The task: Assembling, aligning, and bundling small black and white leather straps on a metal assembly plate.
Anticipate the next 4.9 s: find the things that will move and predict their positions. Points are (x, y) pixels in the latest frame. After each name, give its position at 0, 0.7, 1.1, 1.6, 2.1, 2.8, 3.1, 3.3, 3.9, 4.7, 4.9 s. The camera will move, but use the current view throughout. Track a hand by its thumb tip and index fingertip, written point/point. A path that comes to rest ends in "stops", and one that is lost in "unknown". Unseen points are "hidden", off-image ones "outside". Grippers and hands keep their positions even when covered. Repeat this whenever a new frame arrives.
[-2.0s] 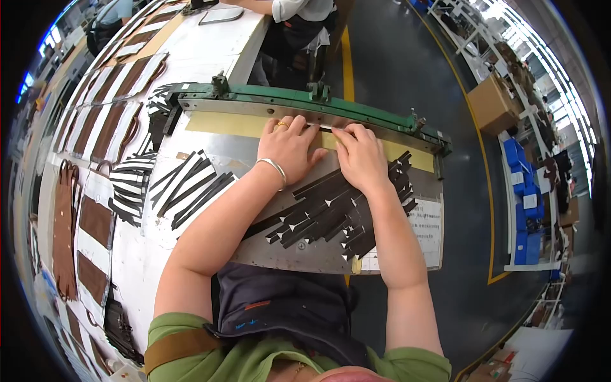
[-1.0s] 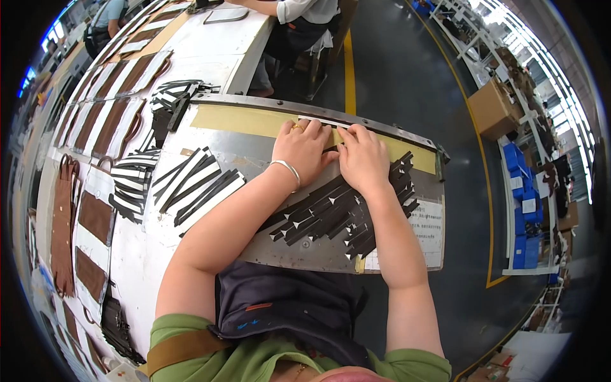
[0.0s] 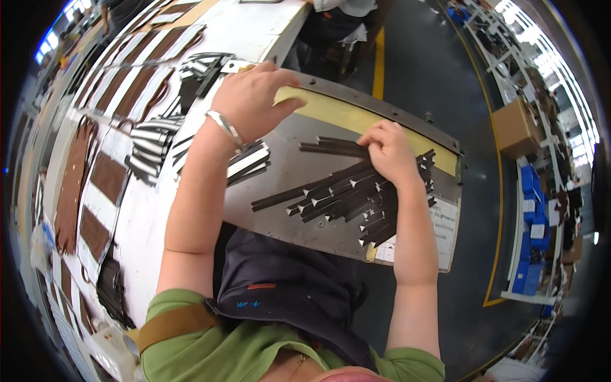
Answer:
black and white leather strap: hidden (237, 164) (233, 156) (216, 122) (367, 120) (357, 108) (355, 107) (361, 111) (366, 129) (362, 110) (362, 108)
left hand: (297, 102)/(290, 84) (247, 174)/(239, 160) (247, 172)/(241, 162) (236, 124)/(223, 116) (352, 148)/(356, 129) (353, 134)/(344, 111) (350, 135)/(344, 111) (352, 135)/(346, 111) (365, 158)/(365, 141) (351, 136)/(348, 113) (354, 139)/(349, 114)
right hand: (374, 138)/(363, 137) (287, 155)/(284, 138) (273, 138)/(276, 139) (292, 129)/(296, 126) (389, 125)/(396, 113) (369, 135)/(366, 118) (370, 133)/(367, 119) (371, 133)/(372, 120) (386, 139)/(372, 126) (373, 135)/(366, 122) (374, 133)/(368, 119)

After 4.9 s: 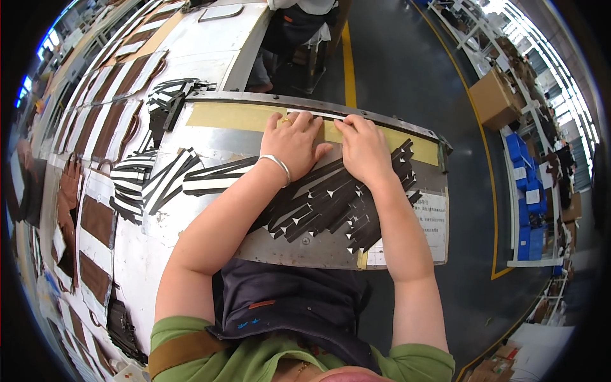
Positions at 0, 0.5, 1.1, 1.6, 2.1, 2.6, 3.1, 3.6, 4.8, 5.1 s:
black and white leather strap: (327, 116) (321, 115) (329, 117) (342, 157) (342, 157) hidden hidden hidden hidden hidden
black and white leather strap: hidden hidden hidden hidden (226, 164) (234, 165) (236, 168) (244, 116) (325, 117) (319, 117)
left hand: (326, 145)/(318, 120) (327, 142)/(316, 118) (321, 134)/(315, 121) (307, 174)/(302, 152) (320, 186)/(330, 166) (223, 182)/(224, 164) (228, 184)/(226, 175) (246, 127)/(226, 107) (325, 146)/(315, 123) (308, 133)/(296, 117)
right hand: (346, 135)/(338, 122) (348, 134)/(340, 121) (351, 134)/(341, 122) (391, 127)/(382, 123) (394, 148)/(395, 144) (334, 152)/(321, 148) (272, 169)/(269, 160) (323, 155)/(327, 150) (339, 143)/(342, 125) (338, 143)/(342, 125)

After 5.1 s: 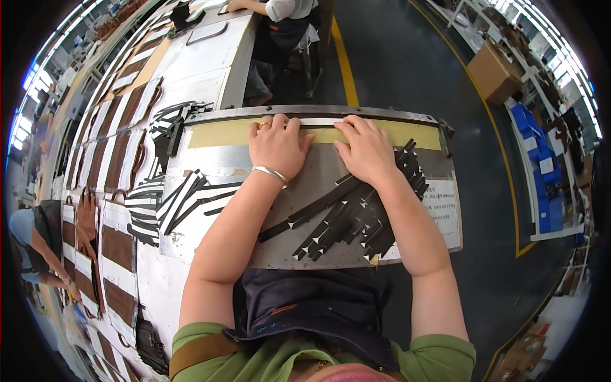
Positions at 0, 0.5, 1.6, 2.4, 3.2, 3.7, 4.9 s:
black and white leather strap: (315, 122) (326, 119) (339, 142) (322, 119) (310, 121) (320, 123) (332, 182)
black and white leather strap: hidden hidden hidden hidden (242, 199) (242, 199) (291, 151)
left hand: (307, 139)/(293, 125) (325, 144)/(318, 122) (346, 167)/(347, 155) (318, 143)/(303, 118) (331, 147)/(316, 123) (329, 146)/(316, 125) (301, 159)/(287, 154)
right hand: (339, 144)/(340, 126) (342, 139)/(340, 122) (360, 143)/(338, 130) (355, 136)/(350, 113) (343, 141)/(334, 124) (345, 141)/(336, 122) (315, 169)/(315, 149)

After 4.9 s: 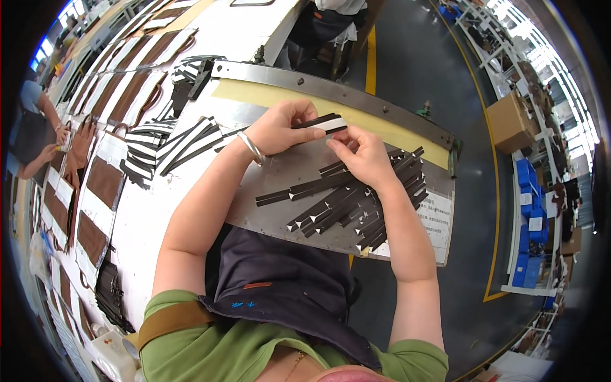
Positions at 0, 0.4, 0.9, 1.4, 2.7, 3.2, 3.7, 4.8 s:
black and white leather strap: (310, 127) (299, 142) (307, 115) (348, 111) (357, 133) (333, 117) (346, 111) (350, 113)
left hand: (320, 137)/(308, 128) (303, 157)/(298, 141) (312, 145)/(310, 117) (348, 139)/(342, 110) (360, 160)/(360, 147) (337, 131)/(330, 122) (346, 133)/(339, 109) (339, 127)/(334, 115)
right hand: (329, 150)/(333, 133) (324, 148)/(323, 128) (357, 128)/(355, 114) (358, 137)/(360, 120) (374, 133)/(359, 118) (385, 137)/(370, 121) (366, 136)/(362, 120) (372, 129)/(366, 116)

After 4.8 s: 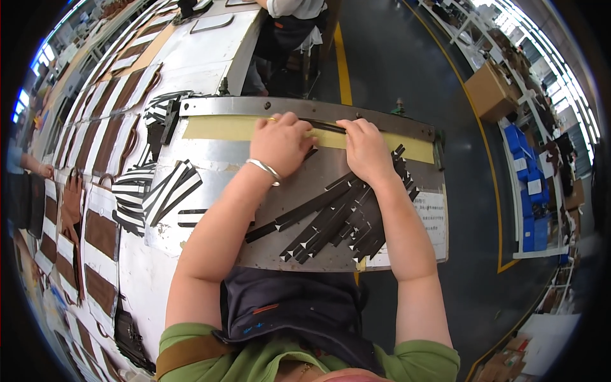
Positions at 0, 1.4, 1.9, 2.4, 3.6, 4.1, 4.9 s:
black and white leather strap: hidden (316, 130) (314, 125) (324, 143) (321, 126) stops
left hand: (313, 143)/(307, 131) (315, 148)/(310, 137) (323, 156)/(318, 133) (312, 149)/(309, 140) (327, 152)/(316, 127) (323, 150)/(313, 128) (295, 121)/(296, 113)
right hand: (348, 137)/(340, 125) (337, 145)/(332, 131) (340, 145)/(338, 128) (337, 149)/(339, 137) stops

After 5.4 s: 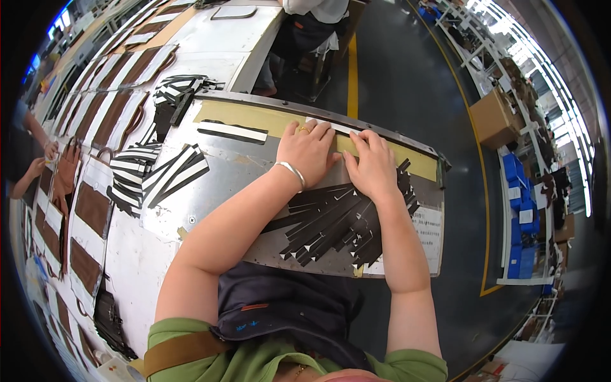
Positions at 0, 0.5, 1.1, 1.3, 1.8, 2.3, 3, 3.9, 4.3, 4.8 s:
black and white leather strap: (336, 128) (337, 129) (343, 150) (347, 164) (331, 125) (331, 126) (325, 142) hidden hidden hidden
black and white leather strap: (233, 132) (233, 132) (233, 132) (233, 132) (233, 132) (233, 132) (234, 130) (332, 149) (334, 131) (333, 127)
left hand: (335, 154)/(330, 131) (340, 155)/(333, 133) (342, 167)/(343, 150) (344, 180)/(348, 167) (336, 156)/(327, 129) (337, 155)/(325, 128) (254, 157)/(241, 143) (324, 145)/(333, 138) (333, 152)/(331, 131) (337, 154)/(330, 130)
right hand: (346, 155)/(353, 136) (350, 155)/(354, 134) (370, 145)/(359, 131) (365, 154)/(346, 142) (347, 152)/(348, 136) (350, 150)/(348, 134) (353, 150)/(348, 142) stops

